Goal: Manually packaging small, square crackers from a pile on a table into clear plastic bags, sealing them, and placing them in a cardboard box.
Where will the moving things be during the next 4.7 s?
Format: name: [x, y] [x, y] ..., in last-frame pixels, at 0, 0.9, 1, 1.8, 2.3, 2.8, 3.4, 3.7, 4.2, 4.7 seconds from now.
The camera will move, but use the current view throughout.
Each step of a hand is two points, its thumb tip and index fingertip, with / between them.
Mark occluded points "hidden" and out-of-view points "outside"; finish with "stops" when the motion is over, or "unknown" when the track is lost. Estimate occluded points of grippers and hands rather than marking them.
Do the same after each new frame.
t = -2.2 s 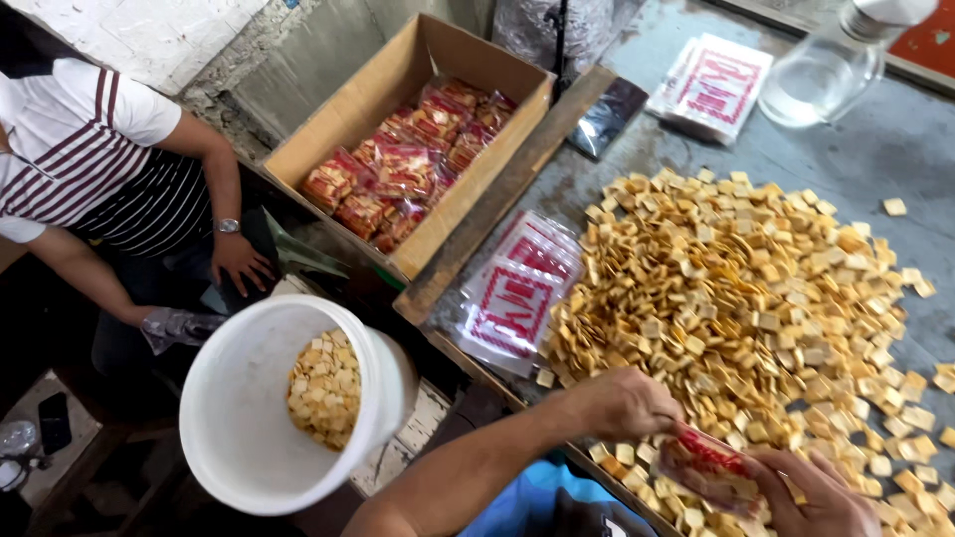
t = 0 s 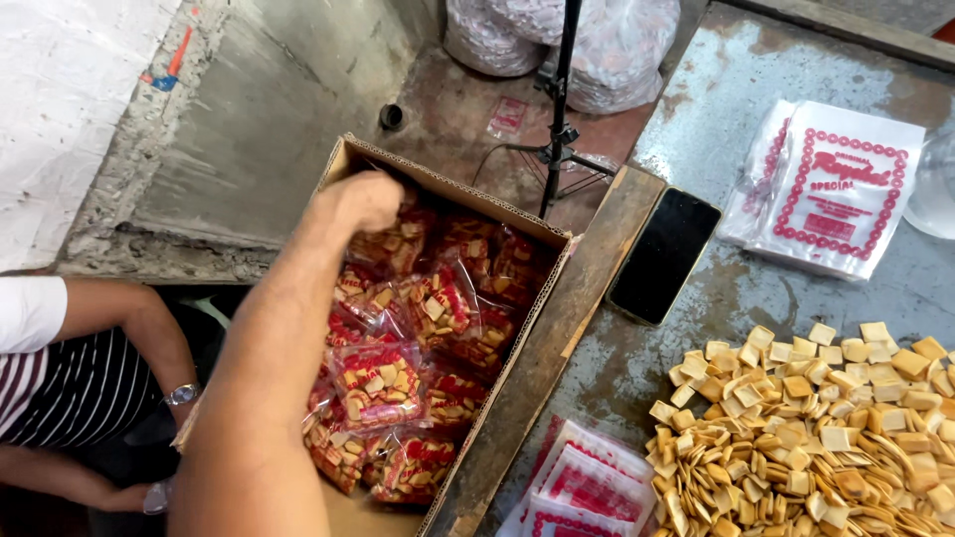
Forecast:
filled clear cracker bag with red print: [388, 242] [389, 209] [398, 212] [402, 219] stops
clear plastic bag with red print: [575, 524] [575, 524] [575, 524] [572, 529] [541, 510] [544, 498] outside outside outside outside
left hand: [381, 219]/[378, 222] [420, 198]/[390, 211] [427, 222]/[431, 208] [646, 486]/[638, 463] [581, 487]/[579, 481] [556, 479]/[566, 477] outside outside outside outside

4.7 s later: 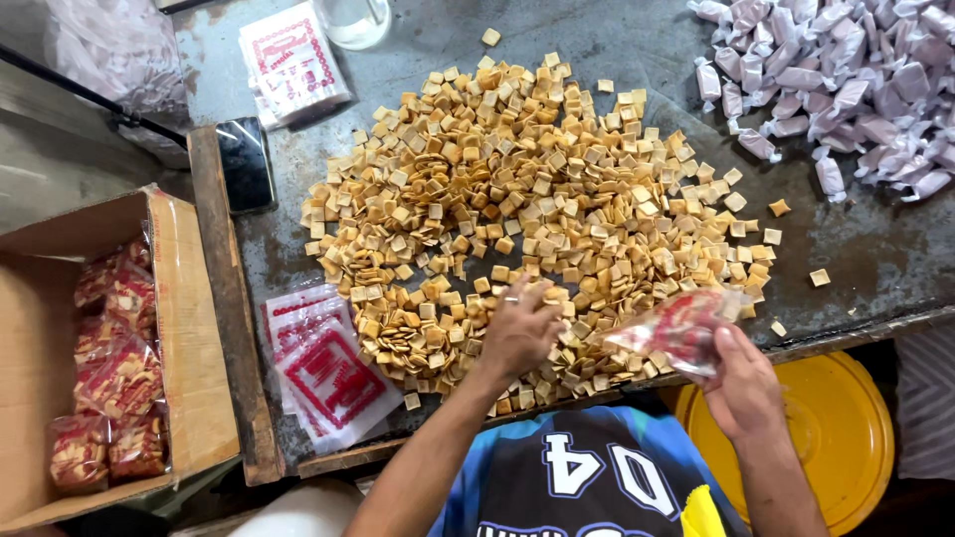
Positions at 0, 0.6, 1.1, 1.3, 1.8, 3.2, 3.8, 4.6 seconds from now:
clear plastic bag with red print: [679, 330] [560, 357] [547, 366] [544, 357] [564, 342] [653, 344] [630, 362] [657, 343]
left hand: [567, 325]/[564, 312] [572, 347]/[568, 324] [543, 349]/[543, 343] [520, 390]/[540, 370] [541, 363]/[557, 339] [468, 253]/[478, 245] [499, 238]/[496, 237] [511, 247]/[502, 237]
right hand: [720, 332]/[703, 320] [563, 352]/[566, 342] [540, 357]/[539, 362] [539, 356]/[539, 362] [598, 338]/[595, 314] [695, 341]/[694, 349] [666, 366]/[661, 366] [699, 346]/[696, 345]

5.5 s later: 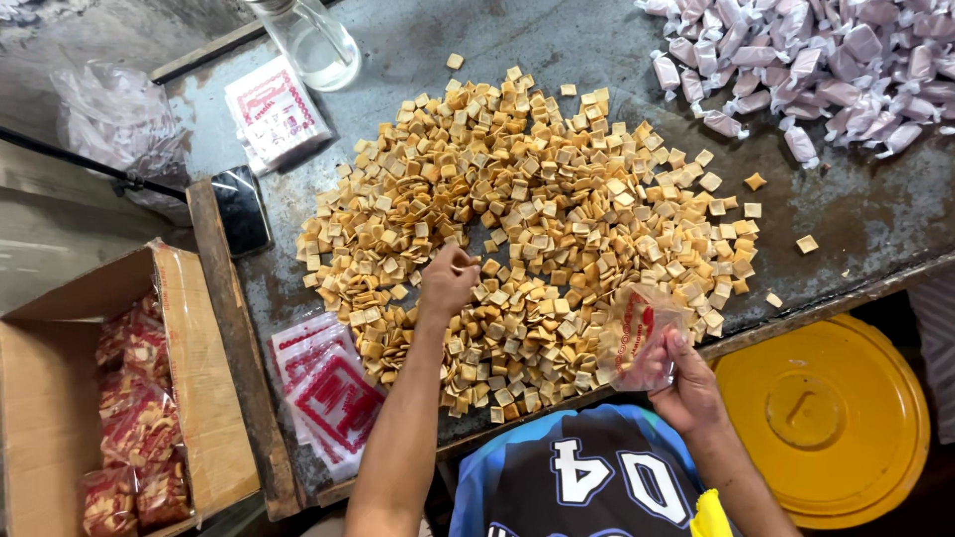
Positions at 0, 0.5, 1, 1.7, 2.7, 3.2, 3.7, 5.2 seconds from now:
clear plastic bag with red print: [643, 337] [660, 346] [671, 331] [661, 339] [661, 328] [661, 321] [653, 333] [654, 323]
handful of square crackers: [463, 268] hidden hidden hidden hidden hidden [421, 297] [436, 325]
left hand: [482, 269]/[472, 264] [495, 222]/[477, 211] [469, 223]/[468, 214] [487, 237]/[486, 228] [484, 252]/[483, 247] [407, 293]/[405, 296] [417, 265]/[420, 277] [435, 304]/[431, 302]
right hand: [671, 335]/[667, 332] [688, 348]/[685, 345] [704, 333]/[700, 328] [695, 345]/[690, 340] [693, 330]/[688, 328] [693, 315]/[685, 311] [681, 331]/[674, 327] [683, 313]/[677, 310]

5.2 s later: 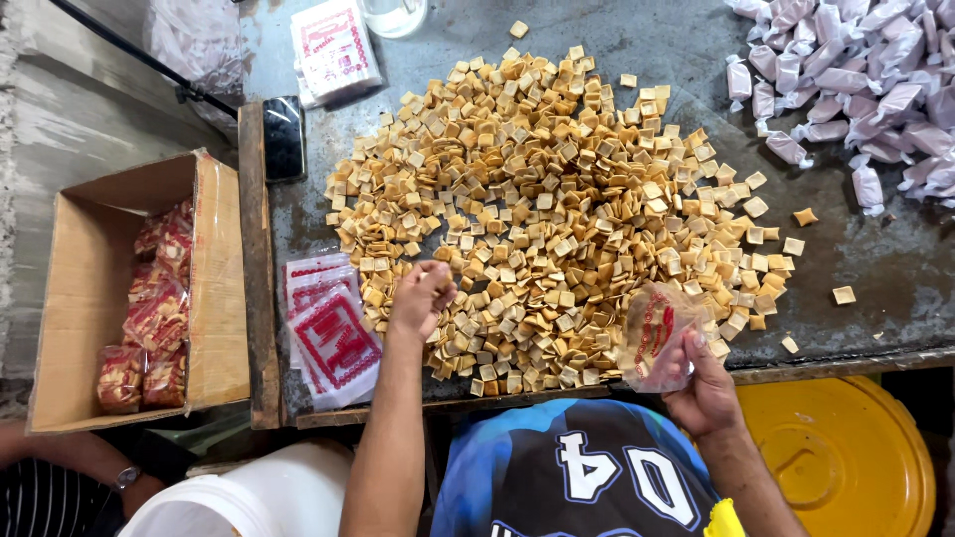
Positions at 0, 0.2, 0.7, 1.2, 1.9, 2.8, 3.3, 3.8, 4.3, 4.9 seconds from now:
clear plastic bag with red print: [658, 337] [646, 337] [602, 332] [554, 323] [635, 316] [648, 290] [638, 306] [666, 323] [679, 325] [656, 332]
handful of square crackers: [440, 288] [442, 286] [446, 279] [523, 327] [625, 322] [642, 315] [636, 337] [662, 351] [683, 352] [657, 359]
left hand: [444, 267]/[441, 265] [481, 290]/[470, 285] [460, 270]/[456, 265] [529, 341]/[524, 322] [413, 273]/[414, 254] [398, 303]/[401, 295] [445, 289]/[450, 283] [456, 289]/[448, 284] [504, 281]/[497, 261] [486, 282]/[490, 278]
right hand: [692, 335]/[685, 329] [683, 334]/[677, 330] [634, 330]/[624, 333] [599, 322]/[592, 323] [646, 319]/[616, 288] [667, 306]/[636, 296] [662, 332]/[636, 317] [693, 348]/[665, 331] [707, 343]/[680, 325] [687, 351]/[659, 335]

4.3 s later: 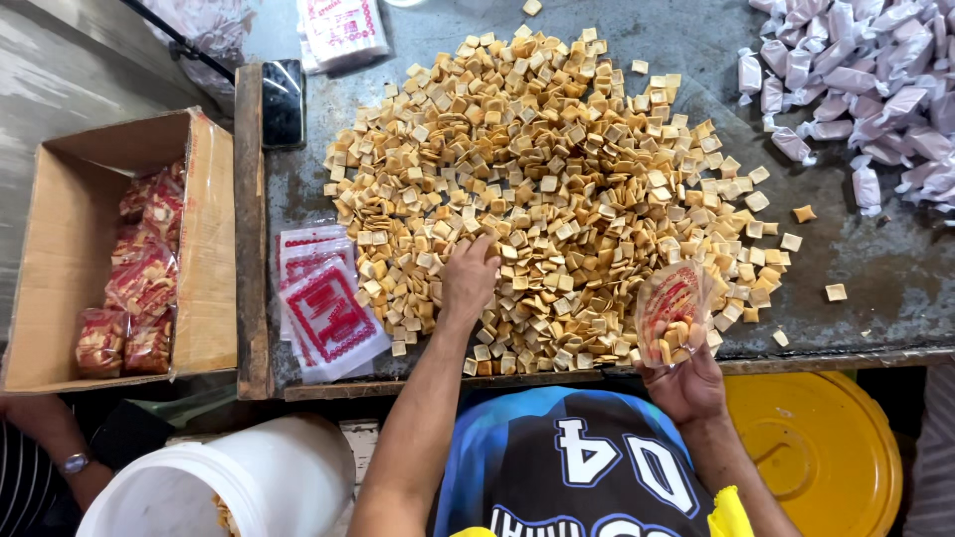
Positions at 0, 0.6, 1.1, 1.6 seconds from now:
clear plastic bag with red print: [673, 313] [650, 320] [651, 325] [662, 319]
handful of square crackers: [675, 340] [649, 347] [649, 353] [657, 346]
left hand: [501, 263]/[495, 242] [484, 262]/[488, 258] [445, 261]/[444, 249] [494, 275]/[488, 270]
right hand: [699, 332]/[674, 313] [678, 340]/[652, 322] [675, 354]/[656, 330] [688, 342]/[668, 321]

